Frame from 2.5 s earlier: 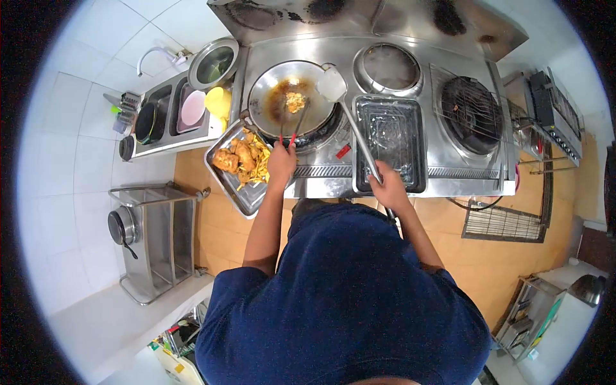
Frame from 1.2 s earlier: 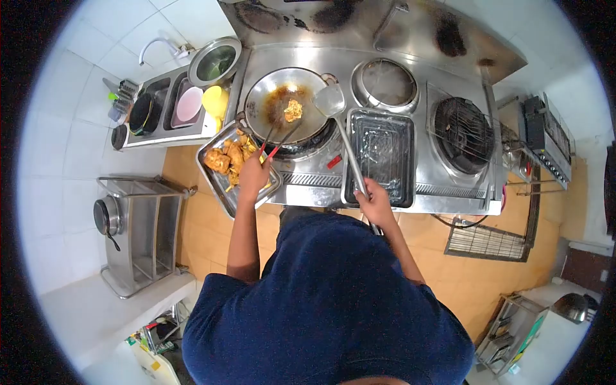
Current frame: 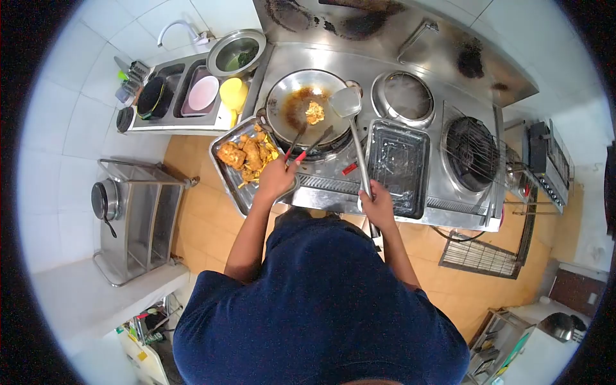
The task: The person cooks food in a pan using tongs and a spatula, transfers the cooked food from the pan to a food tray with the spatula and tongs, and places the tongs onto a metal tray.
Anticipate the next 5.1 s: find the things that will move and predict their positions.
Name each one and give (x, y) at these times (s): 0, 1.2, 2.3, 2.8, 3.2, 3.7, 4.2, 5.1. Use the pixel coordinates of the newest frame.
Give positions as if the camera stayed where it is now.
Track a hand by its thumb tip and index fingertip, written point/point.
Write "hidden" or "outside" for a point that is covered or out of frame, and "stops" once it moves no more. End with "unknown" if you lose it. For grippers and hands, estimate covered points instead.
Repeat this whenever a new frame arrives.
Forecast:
metal tongs with red handles: (303, 147) (283, 140) (277, 138) (283, 141) (293, 134) (291, 140) stops
long metal spatula: (359, 149) (349, 150) (345, 150) (339, 149) (346, 148) (357, 151) (352, 149) (347, 148)
clump of golden fried food bits: (315, 113) (315, 113) (315, 113) (302, 110) (310, 113) (310, 113) (309, 113) (308, 109)
left hand: (298, 163)/(285, 166) (278, 153)/(268, 153) (273, 151)/(262, 146) (278, 155)/(268, 149) (289, 147)/(281, 140) (286, 155)/(276, 150) (287, 148)/(277, 146) (282, 152)/(275, 150)
right hand: (361, 193)/(363, 188) (344, 191)/(350, 187) (344, 189)/(353, 177) (342, 186)/(349, 174) (348, 186)/(356, 175) (356, 188)/(364, 178) (353, 189)/(361, 179) (349, 191)/(356, 181)

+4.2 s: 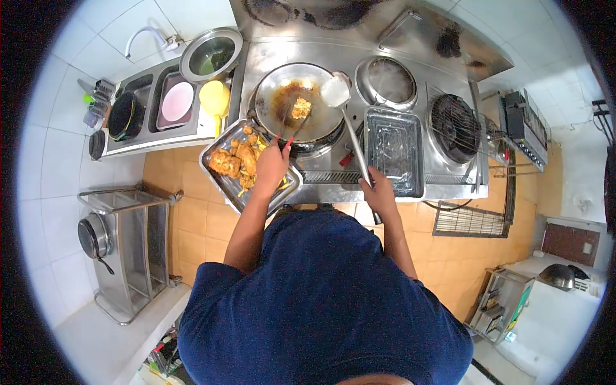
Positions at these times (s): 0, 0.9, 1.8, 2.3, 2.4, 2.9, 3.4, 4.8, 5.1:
metal tongs with red handles: (289, 134) (288, 136) (285, 135) (282, 138) (283, 136) (288, 134) (273, 143) (280, 144) (295, 126)
long metal spatula: (354, 141) (351, 140) (353, 136) (343, 137) (348, 136) (357, 138) (336, 140) (342, 138) (365, 140)
clump of golden fried food bits: (301, 109) (304, 105) (307, 101) (294, 107) (298, 105) (307, 101) (288, 110) (291, 110) (307, 103)
left hand: (288, 148)/(277, 147) (285, 153)/(276, 152) (282, 154)/(272, 153) (279, 155)/(268, 154) (282, 153)/(272, 151) (284, 151)/(274, 148) (270, 159)/(260, 160) (278, 158)/(266, 157) (295, 139)/(283, 143)
right hand: (361, 180)/(367, 169) (359, 182)/(363, 171) (361, 173)/(365, 160) (356, 175)/(357, 162) (359, 175)/(362, 161) (364, 174)/(369, 161) (349, 174)/(348, 162) (350, 176)/(353, 160) (368, 176)/(373, 163)

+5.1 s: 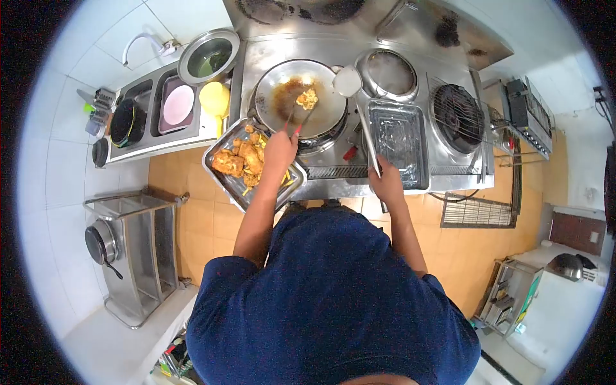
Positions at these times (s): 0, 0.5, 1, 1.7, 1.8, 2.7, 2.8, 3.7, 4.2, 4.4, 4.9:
metal tongs with red handles: (295, 122) (287, 134) (276, 128) (268, 139) (270, 138) (261, 134) (246, 149) (232, 197) (232, 205) (229, 204) (236, 196)
long metal spatula: (367, 133) (358, 132) (367, 120) (329, 128) (322, 127) (327, 126) (321, 131) (286, 166) (286, 163) (293, 159) (301, 160)
clump of golden fried food bits: (307, 99) (308, 99) (308, 99) (288, 84) (284, 83) (285, 85) (268, 95) (234, 159) stops
left hand: (297, 135)/(285, 140) (287, 150)/(275, 148) (275, 146)/(267, 149) (265, 162)/(263, 164) (266, 160)/(264, 162) (257, 163)/(246, 150) (244, 175)/(231, 163) (238, 222)/(223, 216) (236, 227)/(222, 220) (234, 225)/(221, 219) (234, 220)/(222, 211)
right hand: (371, 169)/(376, 156) (365, 168)/(370, 155) (382, 142)/(377, 124) (345, 153)/(342, 138) (338, 152)/(335, 136) (356, 163)/(350, 146) (359, 166)/(351, 148) (333, 182)/(318, 165) (336, 183)/(323, 164) (345, 183)/(333, 163) (347, 187)/(337, 168)

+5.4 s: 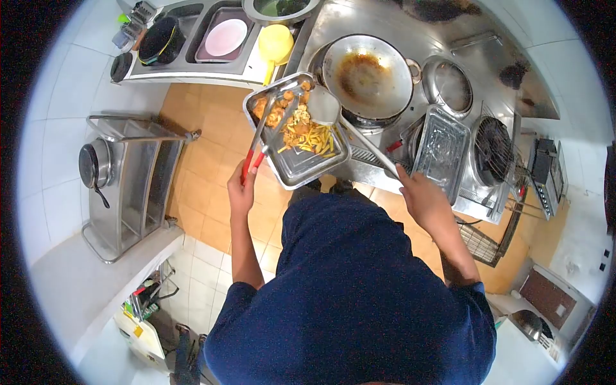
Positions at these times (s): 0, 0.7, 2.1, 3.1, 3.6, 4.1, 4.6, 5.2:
metal tongs with red handles: (267, 135) (264, 123) (263, 120) (259, 118) (259, 124) (261, 132) (273, 131) (331, 74)
long metal spatula: (367, 142) (367, 147) (361, 152) (359, 162) (360, 160) (359, 161) (365, 168) (423, 128)
clump of golden fried food bits: (299, 117) (299, 117) (299, 117) (299, 117) (299, 117) (297, 120) (332, 97) (373, 73)
left hand: (255, 168)/(248, 159) (238, 149)/(243, 160) (234, 140)/(239, 147) (229, 135)/(231, 145) (230, 140)/(232, 149) (232, 148)/(233, 158) (237, 151)/(239, 162) (293, 95)/(296, 107)
right hand: (403, 192)/(400, 167) (401, 197)/(398, 173) (390, 202)/(390, 180) (394, 201)/(390, 180) (395, 197)/(389, 175) (392, 196)/(389, 177) (398, 214)/(397, 195) (439, 187)/(435, 165)

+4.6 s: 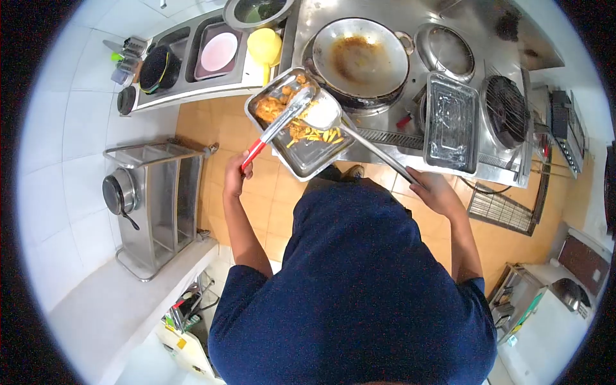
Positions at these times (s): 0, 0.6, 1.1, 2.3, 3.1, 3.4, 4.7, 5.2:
metal tongs with red handles: (275, 128) (312, 61) (273, 98) (260, 137) (263, 136) (293, 99) (259, 120) (257, 119)
long metal spatula: (371, 146) (419, 94) (412, 113) (339, 149) (351, 155) (396, 138) (341, 140) (326, 143)
clump of golden fried food bits: (322, 84) (354, 50) hidden (355, 59) stops
left hand: (245, 153)/(249, 163) (281, 89)/(287, 100) (249, 130)/(259, 145) (239, 160)/(252, 169) (241, 163)/(255, 171) (261, 129)/(274, 141) (237, 138)/(245, 149) (233, 135)/(242, 147)
right hand: (412, 188)/(409, 168) (450, 153)/(441, 130) (438, 171)/(438, 150) (375, 203)/(370, 181) (382, 206)/(380, 184) (419, 202)/(420, 177) (372, 192)/(368, 173) (359, 201)/(354, 176)

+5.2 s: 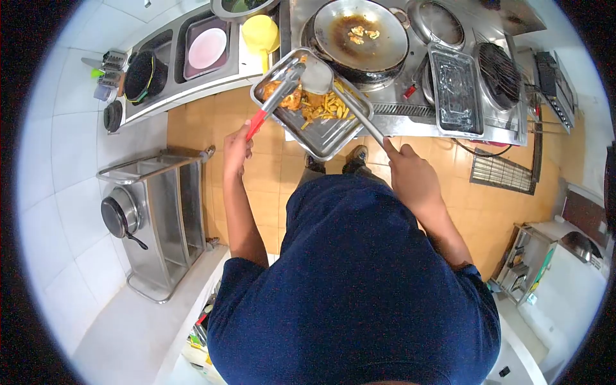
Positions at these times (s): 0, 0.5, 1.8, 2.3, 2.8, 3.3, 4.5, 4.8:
metal tongs with red handles: (272, 101) (280, 79) (334, 83) (274, 102) (269, 103) (268, 101) (369, 57) (422, 77)
long metal spatula: (356, 114) (387, 111) (412, 83) (366, 123) (348, 125) (346, 132) (441, 69) (473, 53)
left hand: (248, 120)/(258, 133) (248, 106)/(262, 118) (322, 125)/(328, 130) (259, 128)/(266, 143) (250, 125)/(256, 138) (246, 121)/(259, 133) (375, 79)/(358, 82) (423, 99)/(408, 90)
right hand: (398, 166)/(389, 143) (424, 175)/(425, 149) (429, 138)/(425, 127) (395, 172)/(394, 154) (373, 182)/(377, 162) (365, 187)/(362, 170) (463, 116)/(463, 99) (493, 106)/(494, 89)

